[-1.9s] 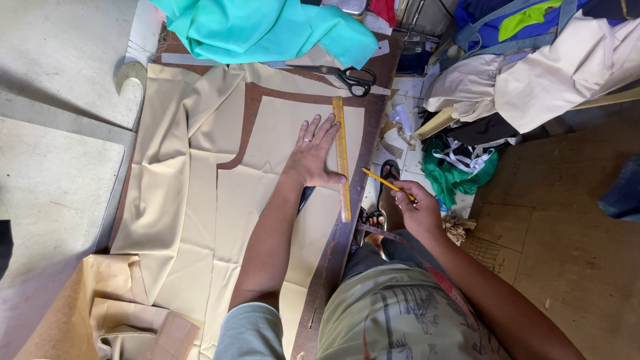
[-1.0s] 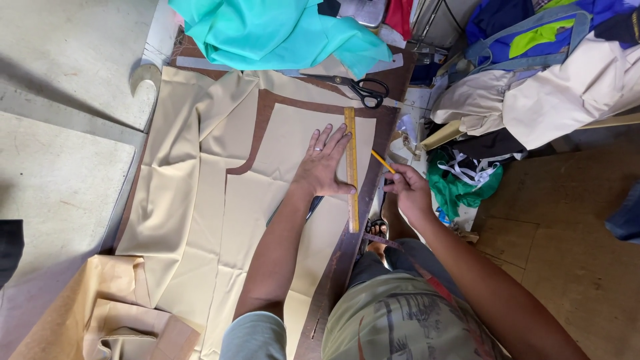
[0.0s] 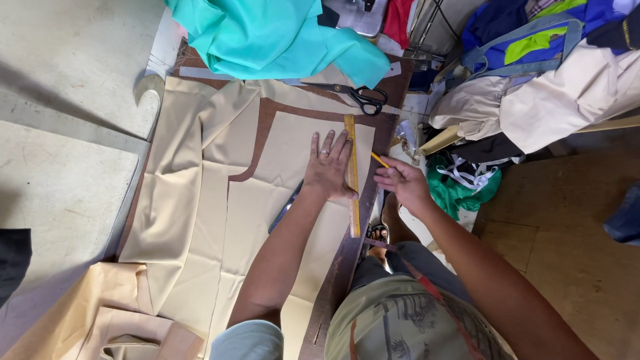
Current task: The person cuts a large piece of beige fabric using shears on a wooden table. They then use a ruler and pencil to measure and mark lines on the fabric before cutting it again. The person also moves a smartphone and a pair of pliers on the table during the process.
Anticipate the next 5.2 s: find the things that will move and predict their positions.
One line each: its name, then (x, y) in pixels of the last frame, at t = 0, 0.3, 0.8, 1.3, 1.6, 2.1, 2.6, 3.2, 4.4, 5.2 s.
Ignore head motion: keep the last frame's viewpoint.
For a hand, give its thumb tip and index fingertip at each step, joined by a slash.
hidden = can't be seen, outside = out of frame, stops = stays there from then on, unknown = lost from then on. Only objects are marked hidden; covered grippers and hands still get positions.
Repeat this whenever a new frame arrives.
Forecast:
wooden ruler: (353, 176) (352, 176) (352, 179) (346, 173) (299, 192) (294, 189) stops
yellow pencil: (383, 163) (381, 213) (380, 207) (386, 193) (346, 187) (327, 126) (326, 120) (330, 117) (285, 165) (276, 162)
black smartphone: (284, 210) (284, 210) (300, 210) (284, 215) (269, 228) (271, 242) stops
beige cut trouser panel: (250, 240) (250, 240) (250, 240) (250, 240) (250, 240) (250, 240) (265, 289) stops
left hand: (357, 197)/(350, 142) (358, 197)/(350, 142) (328, 214)/(300, 186) (303, 224)/(269, 211) (296, 221)/(257, 226) (316, 190)/(272, 177) (314, 186)/(267, 175) (315, 186)/(266, 175) (313, 190)/(265, 176) (311, 193)/(265, 175)
right hand: (392, 170)/(383, 157) (400, 225)/(388, 211) (379, 221)/(384, 213) (379, 213)/(378, 209) (350, 206)/(350, 198) (335, 136)/(336, 118) (333, 134)/(336, 121) (334, 128)/(332, 123) (298, 170)/(288, 158) (296, 160)/(274, 161)

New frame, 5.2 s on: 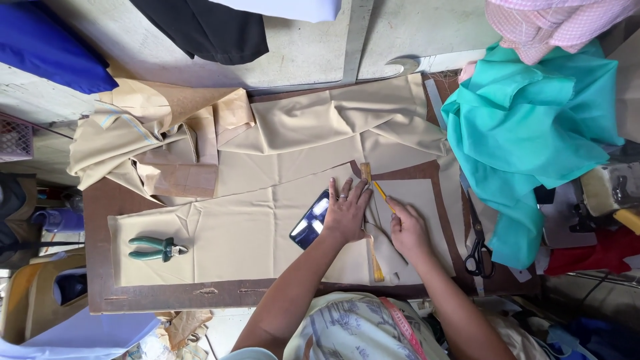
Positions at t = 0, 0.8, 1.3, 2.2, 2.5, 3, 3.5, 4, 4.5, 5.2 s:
wooden ruler: (372, 222) (374, 230) (379, 206) (138, 260) (129, 255) stops
yellow pencil: (385, 197) (438, 190) (459, 222) (125, 211) (116, 204) (120, 198) (117, 195) (114, 194) stops
beige cut trouser panel: (274, 234) (279, 236) (277, 231) (234, 242) stops
left hand: (371, 239)/(369, 191) (378, 234)/(369, 192) (374, 227)/(367, 213) (134, 297)/(126, 293) (123, 295)/(119, 295) (131, 291)/(124, 293) stops
right hand: (394, 214)/(385, 195) (446, 217)/(442, 196) (453, 230)/(459, 227) (153, 228)/(138, 230) (143, 222)/(132, 221) (147, 216)/(134, 217) (142, 216)/(129, 215) (139, 216)/(126, 214) (140, 210)/(128, 210) (142, 209)/(131, 210)

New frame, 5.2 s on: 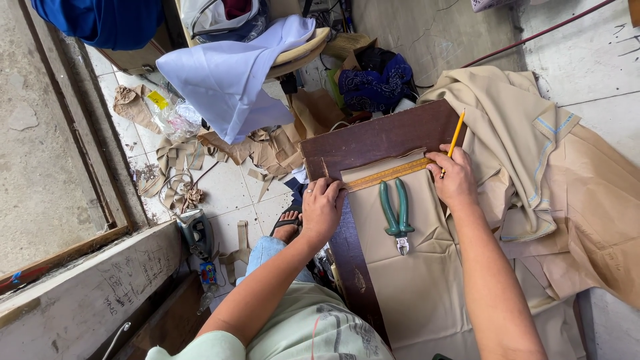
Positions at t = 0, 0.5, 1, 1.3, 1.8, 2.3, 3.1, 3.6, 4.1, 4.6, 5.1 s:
wooden ruler: (384, 175) (384, 175) (390, 172) (391, 173) (391, 172) (390, 173) (386, 173) (388, 176) (402, 168) (399, 162) (455, 245)
yellow pencil: (455, 138) (452, 135) (439, 127) (415, 128) (421, 139) (379, 150) (369, 153) (419, 140) (466, 148) (422, 307) outside
left hand: (345, 191)/(342, 185) (363, 205)/(374, 184) (385, 192)/(406, 172) (389, 195)/(405, 175) (387, 200)/(403, 176) (391, 199)/(397, 185) (391, 200)/(381, 193) (379, 203)/(400, 173) (381, 203)/(402, 172) (363, 183)/(372, 169) (433, 267)/(443, 253)
right hand: (428, 166)/(428, 155) (427, 165)/(427, 156) (416, 161)/(417, 155) (408, 160)/(411, 160) (419, 156)/(413, 140) (374, 141)/(373, 146) (361, 149)/(372, 155) (413, 135)/(423, 140) (464, 144)/(467, 149) (406, 310)/(417, 299) outside

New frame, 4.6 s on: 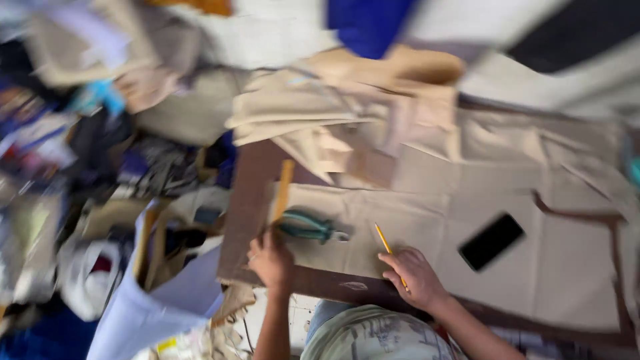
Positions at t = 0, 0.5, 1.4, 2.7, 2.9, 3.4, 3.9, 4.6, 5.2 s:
wooden ruler: (281, 200) (364, 192) (462, 157) stops
yellow pencil: (391, 256) (591, 316) (636, 303) (552, 294) (529, 275) (530, 276) (533, 274) (539, 276) (540, 274)
black smartphone: (491, 241) (491, 241) (491, 219) (473, 197) stops
beige cut trouser panel: (440, 245) (440, 245) (460, 254) (416, 244) stops
left hand: (276, 243)/(269, 230) (362, 229)/(355, 214) (504, 240)/(489, 206) (483, 267)/(462, 243) (505, 277)/(500, 246) (507, 277)/(496, 237) stops
right hand: (387, 271)/(381, 257) (567, 310)/(568, 301) (599, 297)/(623, 296) (538, 285)/(534, 274) (512, 269)/(511, 264) (514, 268)/(511, 265) (519, 264)/(515, 262) stops

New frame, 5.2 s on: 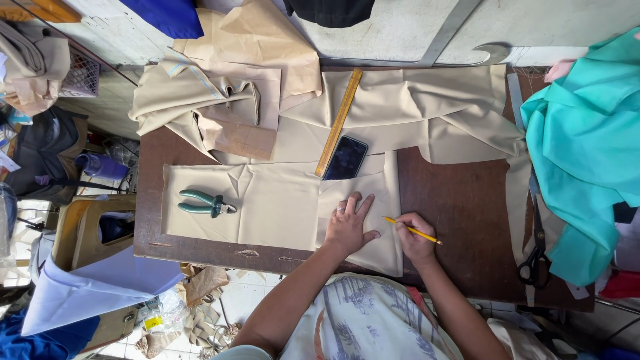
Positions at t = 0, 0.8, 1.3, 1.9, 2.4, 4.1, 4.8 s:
yellow pencil: (413, 230) (397, 227) (423, 241) (516, 209) (500, 244) (354, 233) (429, 257)
green-handled pliers: (208, 204) (208, 204) (208, 204) (208, 204) (208, 204) (207, 167) (203, 147)
beige cut trouser panel: (295, 208) (299, 210) (296, 206) (321, 211) (327, 216) (315, 204) (297, 217)
left hand: (379, 236)/(371, 198) (342, 214)/(329, 203) (338, 209)/(334, 213) (348, 225)/(318, 220) (465, 231)/(457, 217) (209, 176)/(220, 159) (170, 214)/(164, 222)
right hand: (398, 222)/(394, 220) (378, 224)/(378, 217) (404, 237)/(403, 231) (491, 202)/(502, 195) (486, 231)/(486, 223) (337, 235)/(353, 217) (409, 245)/(430, 237)

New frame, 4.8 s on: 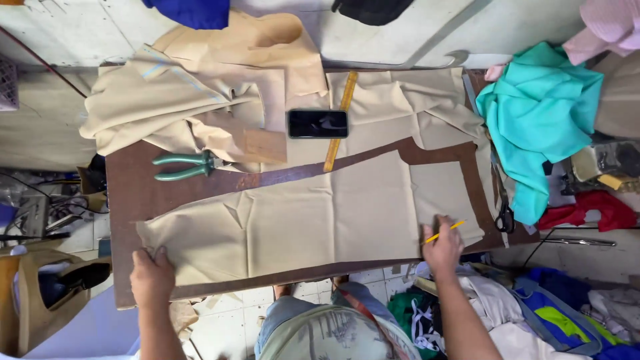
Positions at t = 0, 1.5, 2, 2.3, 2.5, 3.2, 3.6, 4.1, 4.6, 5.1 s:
yellow pencil: (443, 232) (420, 216) (365, 234) (335, 244) (298, 256) (444, 216) (512, 214) (511, 240) (426, 193) (452, 156)
beige cut trouser panel: (315, 222) (380, 221) (274, 219) (67, 280) outside hidden hidden hidden hidden hidden
black tailor's shears: (503, 205) (503, 205) (503, 205) (503, 205) (503, 205) (503, 205) (503, 205) (506, 223) (439, 181) (463, 154)
left hand: (161, 250)/(152, 261) (349, 225)/(329, 228) (279, 240)/(275, 237) (21, 303)/(19, 295) outside (240, 196)/(240, 193) (270, 164)/(265, 168) (434, 147)/(437, 129) (438, 153)/(449, 141) (430, 155)/(455, 137)
right hand: (425, 226)/(438, 215) (401, 222)/(401, 211) unknown

